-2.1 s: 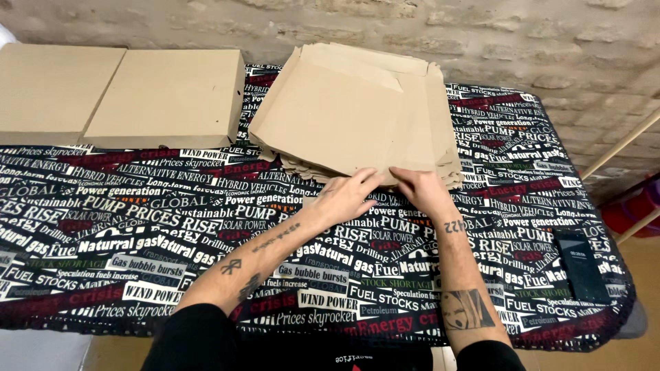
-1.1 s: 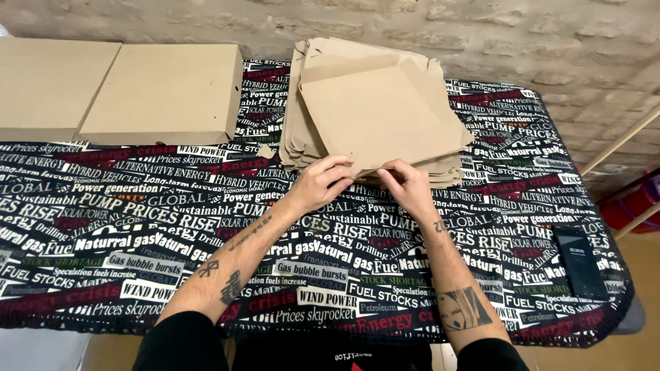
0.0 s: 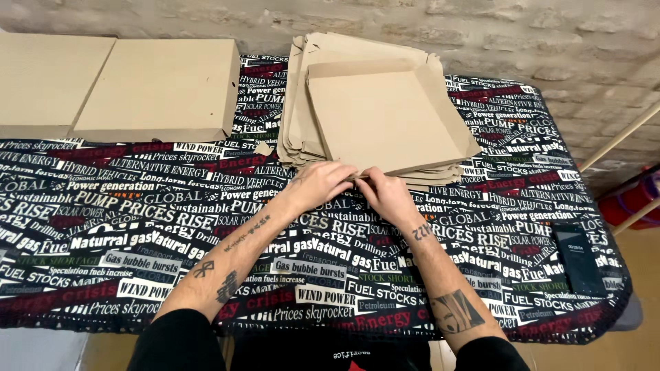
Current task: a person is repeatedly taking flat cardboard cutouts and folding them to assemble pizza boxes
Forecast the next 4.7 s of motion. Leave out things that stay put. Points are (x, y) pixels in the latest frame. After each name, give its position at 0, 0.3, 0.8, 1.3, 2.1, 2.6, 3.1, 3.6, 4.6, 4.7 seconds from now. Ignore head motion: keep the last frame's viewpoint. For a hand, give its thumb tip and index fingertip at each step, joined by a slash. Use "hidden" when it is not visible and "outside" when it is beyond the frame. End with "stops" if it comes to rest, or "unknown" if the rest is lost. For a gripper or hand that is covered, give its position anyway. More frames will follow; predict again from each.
cardboard pizza box lid: (390, 118) (357, 103) (318, 108) (323, 133) (280, 177) (290, 187) (151, 251) (88, 242) stops
left hand: (353, 183)/(356, 173) (293, 139)/(296, 132) (336, 188)/(342, 174) (364, 209)/(373, 207) (190, 207)/(165, 198) (211, 225)/(208, 208) (30, 304)/(35, 293) (27, 256)/outside (301, 156)/(301, 150) (302, 155)/(305, 153)
right hand: (360, 183)/(363, 177) (409, 153)/(410, 140) (374, 178)/(369, 160) (386, 156)/(393, 152) (347, 194)/(355, 165) (360, 210)/(358, 180) (380, 172)/(383, 161) (391, 158)/(387, 156) (392, 157)/(390, 157) (388, 162)/(386, 162)

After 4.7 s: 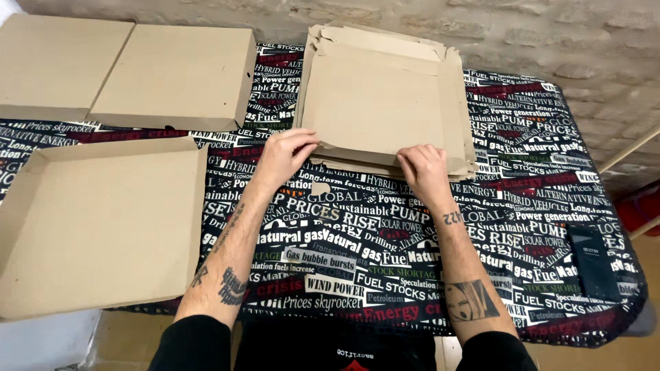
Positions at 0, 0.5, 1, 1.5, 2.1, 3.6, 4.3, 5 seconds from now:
cardboard pizza box base: (384, 95) (382, 97) (381, 97) (375, 115) (375, 108) (383, 108) (382, 109) (354, 118)
left hand: (314, 147)/(317, 145) (313, 145)/(315, 143) (318, 150)/(321, 147) (293, 144)/(307, 127) (340, 164)/(331, 161) (325, 159)/(327, 158) (324, 164)/(326, 162) (286, 157)/(286, 151)
right hand: (401, 157)/(398, 157) (397, 160)/(395, 159) (396, 164)/(391, 158) (417, 165)/(414, 166) (381, 168)/(387, 150) (388, 166)/(383, 163) (386, 166)/(383, 164) (436, 144)/(444, 138)

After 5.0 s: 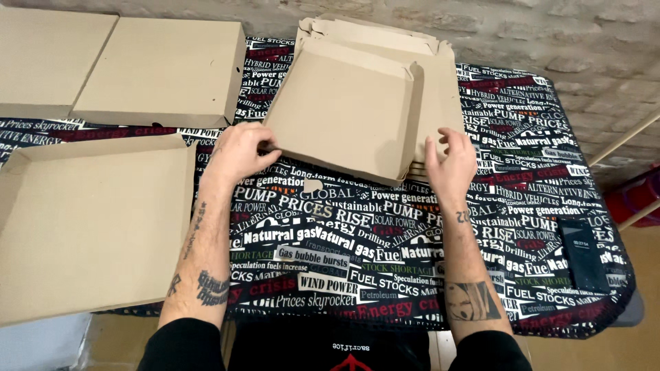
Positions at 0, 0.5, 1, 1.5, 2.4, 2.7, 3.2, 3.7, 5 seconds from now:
cardboard pizza box base: (345, 113) (344, 159) (334, 249) (338, 250) (339, 257) (337, 257) (335, 257) (334, 256) (326, 252)
left hand: (277, 153)/(277, 147) (278, 233)/(277, 233) (286, 291)/(293, 262) (369, 171)/(370, 156) (386, 174)/(390, 174) (384, 174)/(386, 173) (381, 173)/(382, 173) (373, 176)/(380, 168) (181, 265)/(173, 261)
right hand: (429, 139)/(436, 133) (414, 197)/(418, 171) (412, 256)/(420, 229) (406, 173)/(406, 169) (407, 175)/(403, 170) (401, 181)/(390, 173) (401, 178)/(392, 170) (401, 179)/(395, 170) (397, 186)/(399, 173)

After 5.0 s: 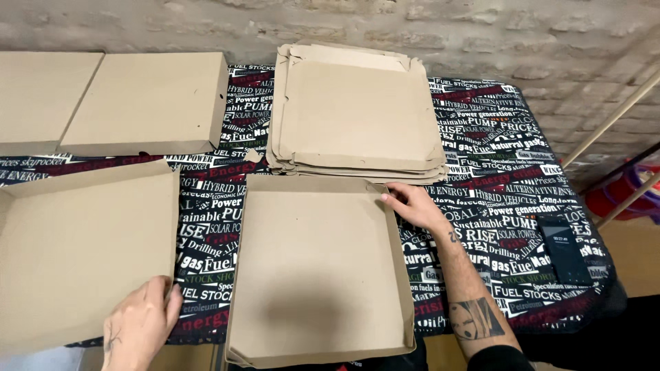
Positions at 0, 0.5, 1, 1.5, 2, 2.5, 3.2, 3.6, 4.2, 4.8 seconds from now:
cardboard pizza box lid: (78, 256) (120, 214) (183, 150) (380, 231) (336, 262) (318, 271) (322, 270) (321, 274) (325, 258) (324, 255)
cardboard pizza box base: (320, 268) (321, 268) (327, 294) (327, 294) hidden hidden hidden hidden hidden hidden
right hand: (383, 198)/(384, 185) (388, 191)/(385, 185) (419, 235)/(390, 186) (456, 312)/(458, 289) (413, 330)/(413, 300) (398, 329)/(406, 296) (396, 337)/(417, 286) (400, 240)/(409, 226) (380, 181)/(384, 188) (392, 181)/(390, 187)

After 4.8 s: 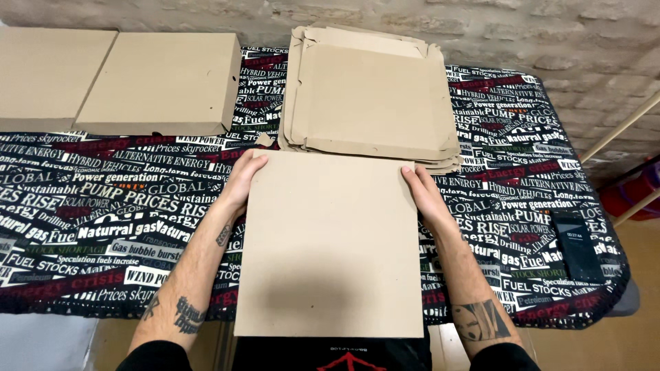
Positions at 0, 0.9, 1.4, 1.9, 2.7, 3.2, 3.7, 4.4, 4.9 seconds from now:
cardboard pizza box lid: (331, 239) (337, 248) (344, 251) (359, 185) (341, 121) (278, 98) (43, 94) (19, 76) (17, 64)
left hand: (266, 157)/(270, 155) (263, 151)/(264, 160) (263, 157)/(281, 163) (260, 196)/(261, 167) (304, 209)/(299, 201) (257, 164)/(248, 160) (54, 137)/(52, 145) (91, 127)/(88, 118) (118, 96)/(102, 86)
right hand: (403, 167)/(401, 174) (410, 167)/(421, 165) (410, 170)/(407, 169) (460, 156)/(447, 161) (411, 173)/(406, 161) (358, 207)/(362, 166) (361, 205)/(353, 187) stops

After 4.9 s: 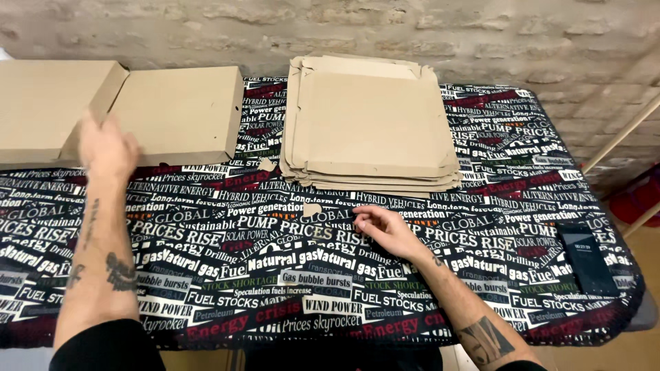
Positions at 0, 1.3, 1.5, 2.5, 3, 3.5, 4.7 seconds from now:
cardboard pizza box cutout: (367, 120) (357, 159) (358, 164) (363, 190) (339, 197) (353, 205) (336, 207)
left hand: (127, 132)/(113, 122) (311, 244)/(310, 224) (287, 250)/(289, 240) (279, 246)/(288, 222) (285, 264)/(282, 262) (294, 311)/(295, 301) (262, 276)/(260, 272)
right hand: (359, 225)/(351, 212) (368, 220)/(369, 220) (370, 223)/(372, 224) (382, 269)/(383, 263) (419, 209)/(432, 183) (353, 287)/(350, 278) (425, 231)/(419, 233)

